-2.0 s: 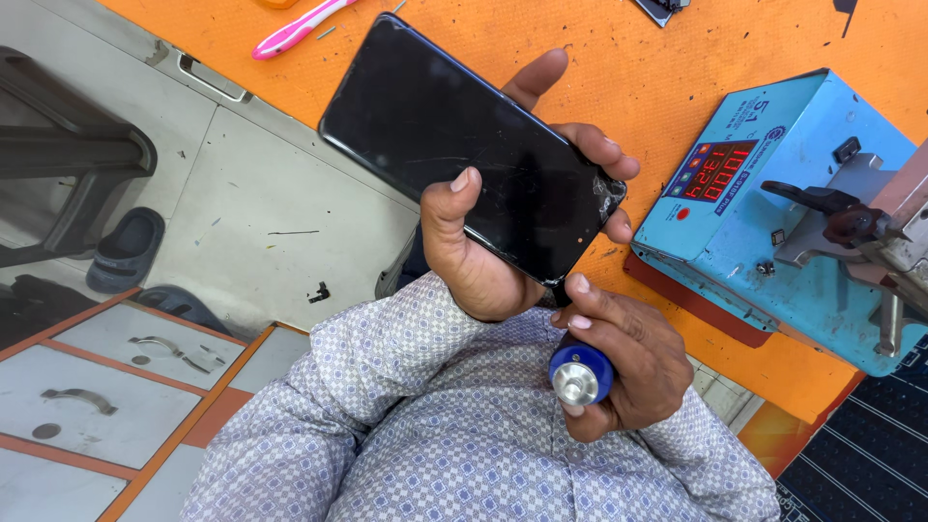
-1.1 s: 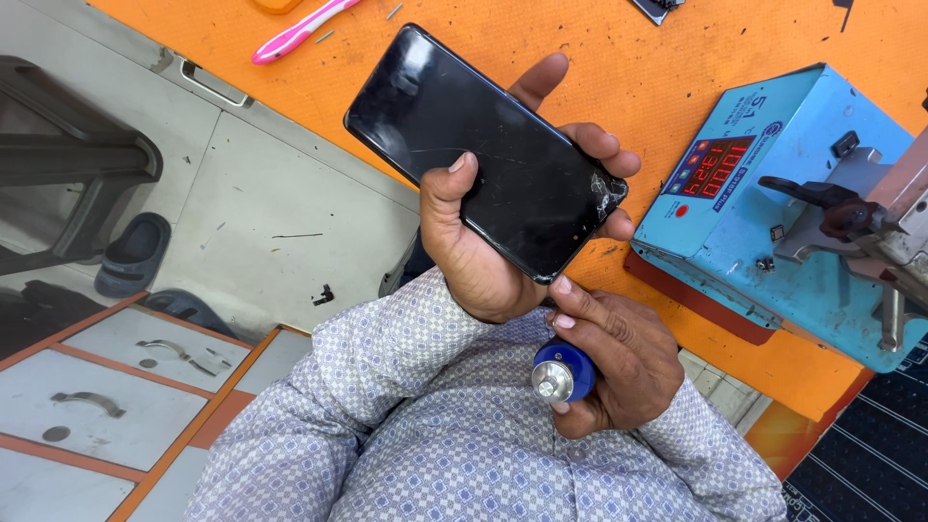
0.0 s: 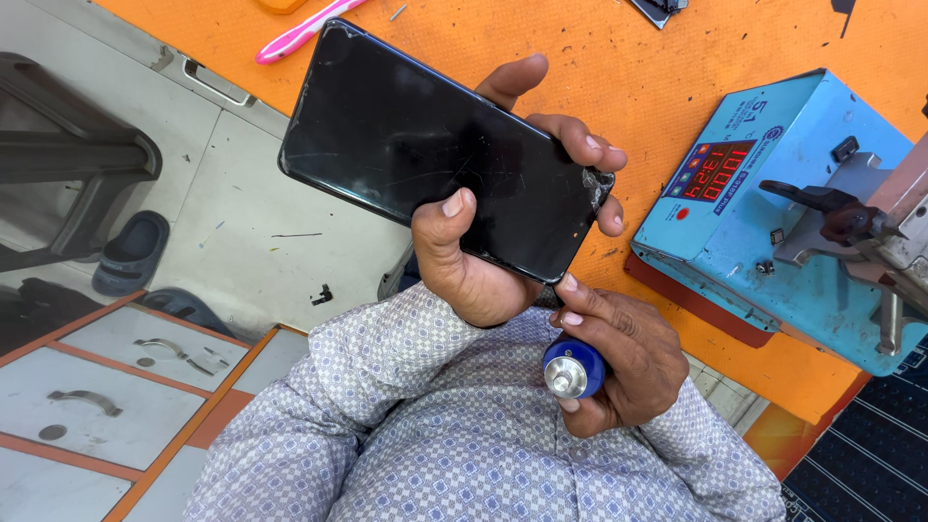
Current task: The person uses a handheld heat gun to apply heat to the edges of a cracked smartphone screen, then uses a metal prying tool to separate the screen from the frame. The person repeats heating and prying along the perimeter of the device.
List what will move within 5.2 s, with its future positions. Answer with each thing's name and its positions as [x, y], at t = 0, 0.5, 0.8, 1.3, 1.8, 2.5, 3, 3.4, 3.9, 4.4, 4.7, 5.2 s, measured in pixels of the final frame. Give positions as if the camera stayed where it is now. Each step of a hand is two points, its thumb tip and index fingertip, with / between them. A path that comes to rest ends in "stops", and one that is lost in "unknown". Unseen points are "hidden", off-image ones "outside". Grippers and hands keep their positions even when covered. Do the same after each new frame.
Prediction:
black smartphone with cracked screen: [445, 155] [432, 159] [443, 156] [427, 182] [426, 212] [430, 178] [509, 291] [513, 301] [511, 300] [559, 333] [557, 358] [562, 377]
blue cylindrical handheld tool with metal tip: [574, 367] [578, 356] [572, 358] [584, 370] [573, 361] [624, 355] [695, 294] [677, 266] [619, 116] [733, 89] stops
left hand: [463, 197]/[526, 92] [478, 182]/[512, 116] [476, 183]/[523, 111] [465, 210]/[494, 126] [482, 228]/[482, 143] [485, 212]/[528, 140] [475, 312]/[543, 363] [480, 329]/[544, 380] [513, 329]/[566, 327] [575, 302]/[609, 331] [588, 294]/[598, 353] [598, 305]/[583, 383]
right hand: [564, 380]/[575, 315] [566, 371]/[580, 307] [561, 374]/[577, 310] [530, 369]/[585, 318] [524, 358]/[577, 313] [557, 371]/[613, 302] [630, 289]/[674, 250] [625, 253]/[654, 211] [572, 121]/[612, 44] [629, 268]/[645, 254] [638, 299]/[669, 286] [643, 309]/[669, 295]

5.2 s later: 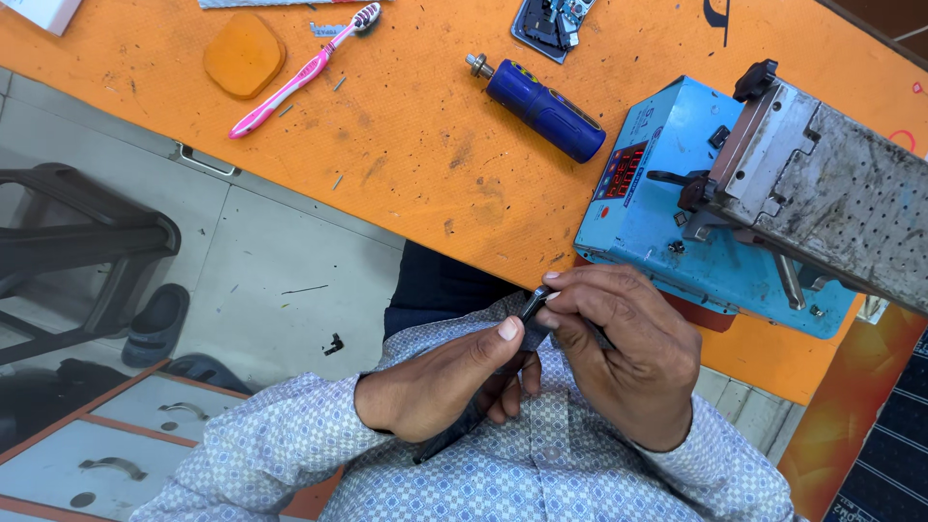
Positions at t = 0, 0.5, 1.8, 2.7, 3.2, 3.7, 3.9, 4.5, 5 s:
left hand: [501, 313]/[522, 391] [510, 322]/[531, 388] [533, 337]/[547, 325] [531, 341]/[545, 331] [534, 339]/[547, 332] [530, 341]/[542, 323] [540, 340]/[544, 319] [527, 337]/[551, 330] [519, 330]/[543, 353]
right hand: [542, 310]/[559, 294] [544, 320]/[565, 304] [558, 325]/[568, 311] [556, 327]/[574, 322] [557, 336]/[572, 318] [558, 320]/[570, 305] [559, 326]/[574, 314] [561, 321]/[577, 310] [558, 316]/[577, 304]

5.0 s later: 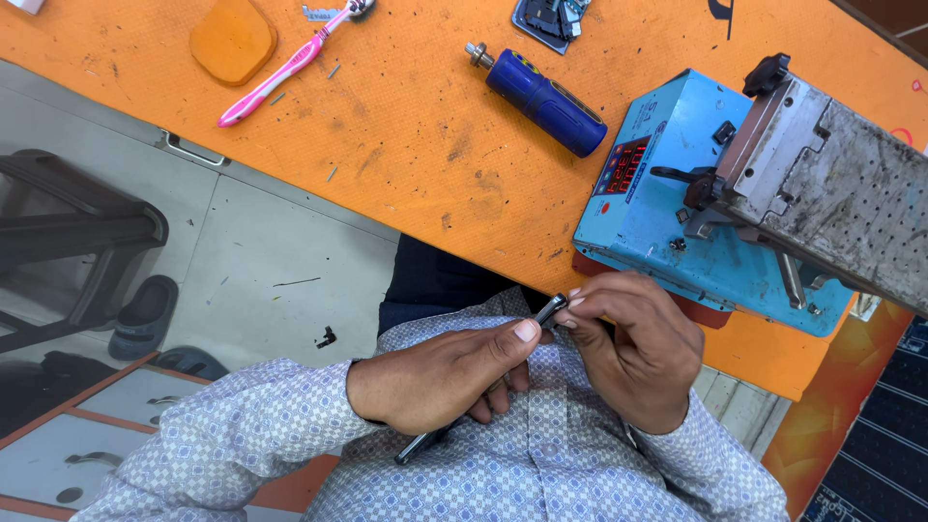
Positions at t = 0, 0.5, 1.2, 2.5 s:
left hand: [519, 323]/[541, 346] [518, 312]/[519, 382] [531, 318]/[530, 378] [509, 303]/[518, 384]

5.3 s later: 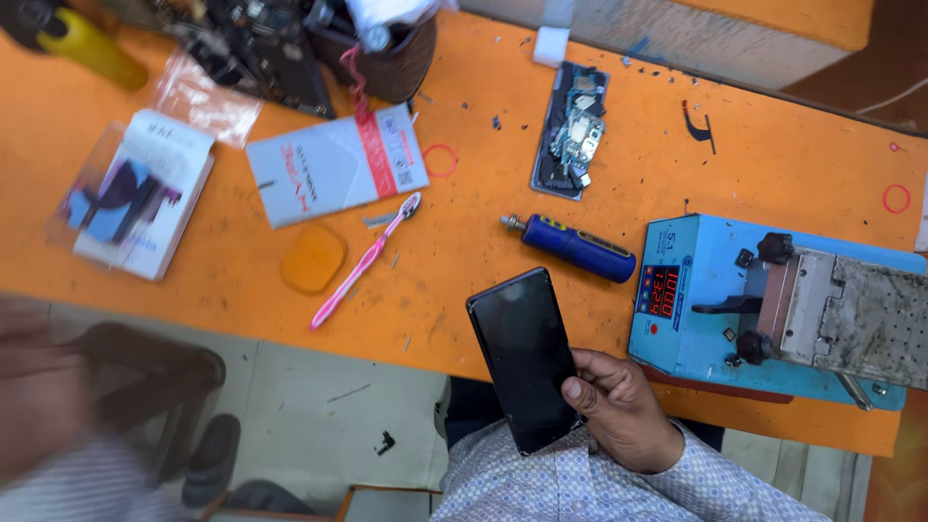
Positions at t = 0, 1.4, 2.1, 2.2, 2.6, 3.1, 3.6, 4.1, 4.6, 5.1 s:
black smartphone with cracked screen: [526, 360] [563, 492] [578, 501] [580, 503] [577, 503] [578, 504] stops
slim white utility knife: hidden hidden [662, 461] [661, 464] [666, 461] [672, 457] [673, 452] [677, 449] [681, 446] [685, 442]
right hand: [568, 383]/[542, 359] [620, 433]/[606, 415] [614, 429]/[621, 414] [614, 431]/[618, 415] [617, 440]/[610, 420] [620, 439]/[620, 425] [620, 442]/[621, 429] [626, 441]/[625, 449] [628, 439]/[627, 446] [636, 441]/[638, 433]

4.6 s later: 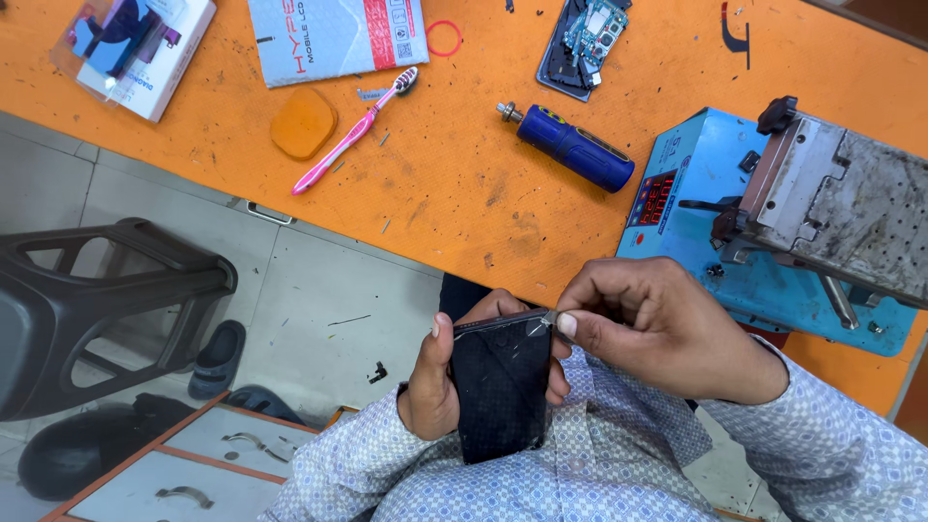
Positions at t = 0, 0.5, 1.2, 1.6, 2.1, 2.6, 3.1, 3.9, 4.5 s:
black smartphone with cracked screen: [502, 386] [503, 384] [505, 384] [508, 386] [499, 382] [504, 384] [489, 376] [486, 372] [489, 359]
slim white utility knife: [625, 334] [630, 331] [629, 350] [619, 358] [635, 332] [656, 338] [601, 341] [607, 317] [563, 228]
left hand: [432, 306]/[532, 331] [428, 309]/[532, 331] [439, 316]/[538, 338] [438, 311]/[544, 339] [423, 319]/[533, 332] [435, 311]/[540, 336] [411, 296]/[518, 313] [404, 291]/[517, 296] [425, 293]/[525, 280]
right hand: [568, 323]/[568, 334] [575, 325]/[580, 317] [566, 331]/[572, 319] [559, 345]/[579, 334] [551, 337]/[566, 327] [555, 340]/[570, 336] [547, 329]/[553, 309] [556, 296]/[556, 290] [529, 294]/[535, 269]

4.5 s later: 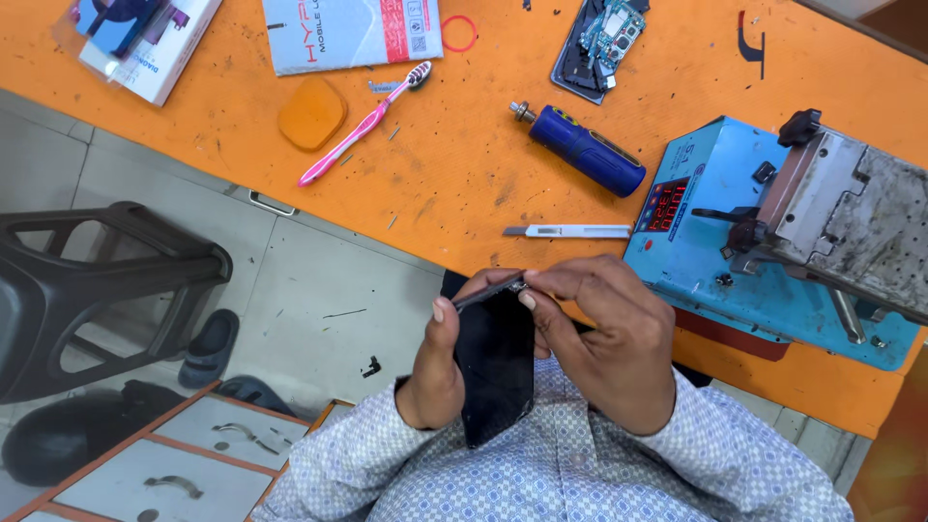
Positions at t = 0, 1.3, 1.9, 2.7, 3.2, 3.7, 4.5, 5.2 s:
black smartphone with cracked screen: [493, 360] [498, 325] [491, 336] [472, 371] [445, 367] [338, 356] [462, 436] [432, 397]
left hand: [433, 291]/[530, 282] [479, 361]/[512, 275] [462, 342]/[512, 280] [437, 268]/[522, 302] [420, 266]/[500, 299] [304, 275]/[380, 268] [364, 412]/[499, 414] [449, 352]/[518, 354]
right hand: [535, 296]/[542, 272] [526, 298]/[535, 290] [520, 301]/[526, 286] [532, 304]/[520, 292] [503, 308]/[501, 291] [468, 305]/[450, 299] [535, 400]/[517, 392] [541, 240]/[531, 215]

